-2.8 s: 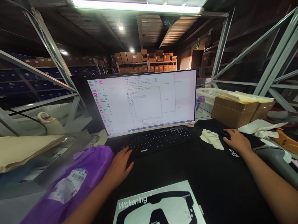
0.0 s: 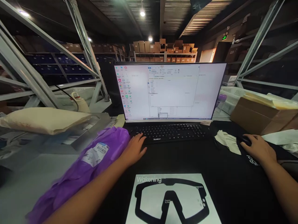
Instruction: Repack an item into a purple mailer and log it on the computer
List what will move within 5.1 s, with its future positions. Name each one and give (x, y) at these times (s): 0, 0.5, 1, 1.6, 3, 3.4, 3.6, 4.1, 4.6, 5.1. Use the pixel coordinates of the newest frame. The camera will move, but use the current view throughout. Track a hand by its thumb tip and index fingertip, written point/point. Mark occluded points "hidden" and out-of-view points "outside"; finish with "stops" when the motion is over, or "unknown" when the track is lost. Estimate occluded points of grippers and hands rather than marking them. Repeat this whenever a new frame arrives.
black computer mouse: (247, 141) (245, 141) (247, 140) (246, 138) (243, 139) (242, 138) (241, 139) stops
right hand: (242, 140)/(243, 136) (240, 140)/(241, 136) (240, 140)/(242, 135) (241, 138)/(244, 134) (240, 139)/(241, 134) (239, 139)/(238, 134) (238, 139)/(238, 134) (239, 139)/(238, 135) (237, 140)/(237, 135) (237, 140)/(235, 135)

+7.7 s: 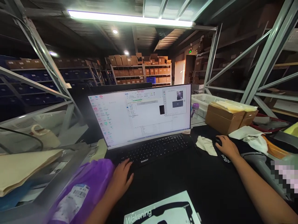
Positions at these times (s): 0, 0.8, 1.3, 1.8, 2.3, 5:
black computer mouse: (219, 141) (217, 141) (217, 141) (217, 141) (218, 141) (229, 145)
left hand: (130, 172)/(132, 162) (130, 174)/(132, 163) (130, 174)/(132, 163) (130, 173)/(132, 163) (130, 174)/(132, 163) (137, 171)/(134, 162)
right hand: (216, 142)/(216, 137) (215, 142)/(214, 138) (215, 142)/(214, 137) (214, 141)/(214, 136) (214, 142)/(213, 137) (223, 105)/(227, 111)

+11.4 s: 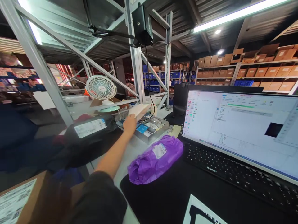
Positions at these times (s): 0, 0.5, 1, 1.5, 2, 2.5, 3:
beige padded mailer: (139, 111) (132, 133) outside outside (164, 223) (165, 212) (165, 207)
left hand: (137, 117)/(136, 118) (94, 149)/(103, 147) (116, 171)/(126, 163) (121, 185)/(126, 180) outside outside outside/(139, 201)

